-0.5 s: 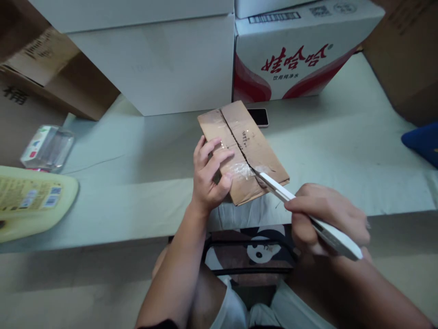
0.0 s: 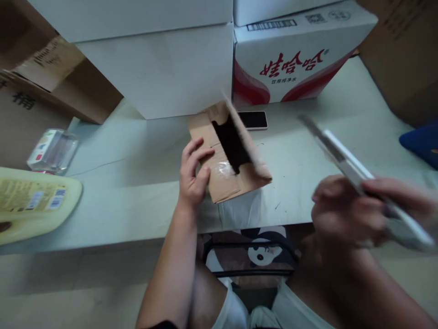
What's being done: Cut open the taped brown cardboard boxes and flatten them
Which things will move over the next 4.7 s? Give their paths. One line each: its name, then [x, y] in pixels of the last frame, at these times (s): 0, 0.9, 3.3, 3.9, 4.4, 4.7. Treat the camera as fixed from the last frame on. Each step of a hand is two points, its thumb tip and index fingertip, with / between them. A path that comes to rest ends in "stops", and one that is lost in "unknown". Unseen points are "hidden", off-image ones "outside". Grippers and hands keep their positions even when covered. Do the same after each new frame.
small brown cardboard box: [229, 154] [220, 147] [213, 159] [250, 132] outside [357, 76]
white utility knife: [359, 175] hidden hidden hidden [264, 163] [264, 163]
left hand: [209, 167]/[212, 153] [184, 159]/[184, 157] [147, 152]/[167, 150] [174, 153]/[181, 146] [194, 148]/[195, 140] [180, 146]/[193, 145]
right hand: [340, 195]/[329, 184] [261, 175]/[259, 159] [279, 157]/[282, 150] [289, 195]/[294, 207] outside [350, 116]/[344, 113]

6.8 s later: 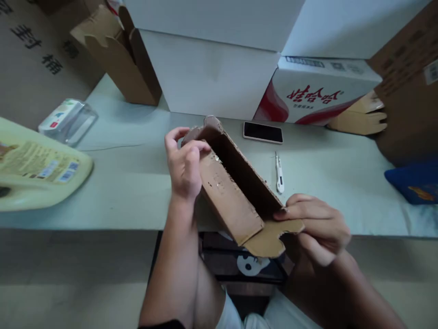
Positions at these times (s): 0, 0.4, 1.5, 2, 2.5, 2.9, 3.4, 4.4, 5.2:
white utility knife: [279, 174] [279, 174] [279, 174] [279, 174] [279, 174] [279, 174] [279, 174] [271, 179] [267, 176]
taped brown cardboard box: [236, 187] [230, 179] [242, 180] [220, 176] [240, 144] [258, 161] [225, 185] stops
left hand: [197, 145]/[209, 148] [197, 144]/[194, 143] [212, 153]/[222, 145] [189, 150]/[196, 140] unknown
right hand: [295, 230]/[277, 236] [303, 213]/[292, 219] [281, 210]/[281, 187] [272, 194]/[263, 177] [272, 208]/[268, 179] [296, 195]/[282, 173] [286, 206]/[267, 190] [276, 189]/[275, 191] [275, 192]/[260, 185]

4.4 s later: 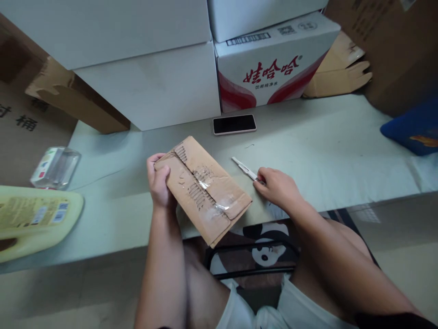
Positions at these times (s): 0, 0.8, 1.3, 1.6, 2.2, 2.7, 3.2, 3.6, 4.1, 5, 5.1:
white utility knife: [249, 172] [240, 171] [240, 169] [240, 170] [239, 170] [239, 169] [239, 169] [239, 169] [253, 174] [269, 226] [261, 218]
taped brown cardboard box: [204, 189] [205, 190] [205, 190] [205, 190] [205, 190] [205, 189] [205, 190] [205, 190] [201, 183] [207, 169] [208, 169]
left hand: [169, 165]/[163, 159] [167, 165]/[163, 160] [168, 165]/[163, 159] [168, 166]/[163, 159] [168, 164]/[163, 160] [167, 165]/[162, 160] [168, 165]/[163, 159] [167, 164]/[162, 159] [162, 165]/[150, 159] [165, 166]/[165, 153] [165, 165]/[166, 152]
right hand: [257, 180]/[257, 182] [252, 185]/[237, 181] [244, 188]/[237, 184] [244, 188]/[237, 184] [244, 188]/[237, 185] [244, 188]/[237, 185] [244, 188]/[237, 185] [244, 188]/[237, 185] [255, 176]/[245, 176] [260, 228]/[248, 227] [253, 219]/[242, 223]

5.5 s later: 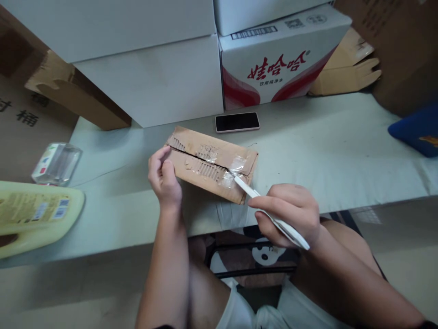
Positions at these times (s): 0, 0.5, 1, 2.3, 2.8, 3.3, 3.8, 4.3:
white utility knife: [268, 208] [269, 217] [263, 209] [268, 201] [272, 203] [274, 203] [271, 200] [271, 204]
right hand: [258, 210]/[248, 209] [253, 209]/[253, 213] [251, 204]/[252, 209] [252, 196]/[258, 200] [258, 197]/[263, 203] [258, 197]/[264, 202] [258, 195]/[262, 200] [258, 198]/[262, 206]

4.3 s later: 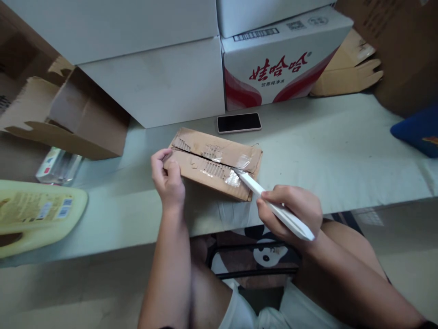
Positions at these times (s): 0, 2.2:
white utility knife: [274, 204] [265, 159]
taped brown cardboard box: [214, 164] [206, 182]
left hand: [173, 162]/[170, 152] [161, 161]/[159, 157]
right hand: [260, 198]/[265, 205] [251, 192]/[243, 181]

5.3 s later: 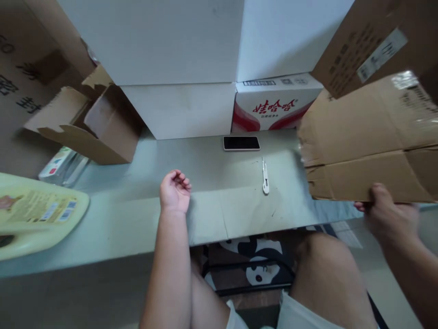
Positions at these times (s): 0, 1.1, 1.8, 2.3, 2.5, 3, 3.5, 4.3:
taped brown cardboard box: [96, 126] [91, 137] [199, 203] [234, 199] [217, 188] [226, 161] [222, 188] [223, 197]
left hand: [177, 172]/[177, 174] [89, 207]/[91, 212] [100, 198]/[141, 180] [200, 171]/[205, 170] [180, 170]/[184, 166] [191, 170]/[211, 176] [189, 166]/[181, 156] [194, 171]/[189, 165]

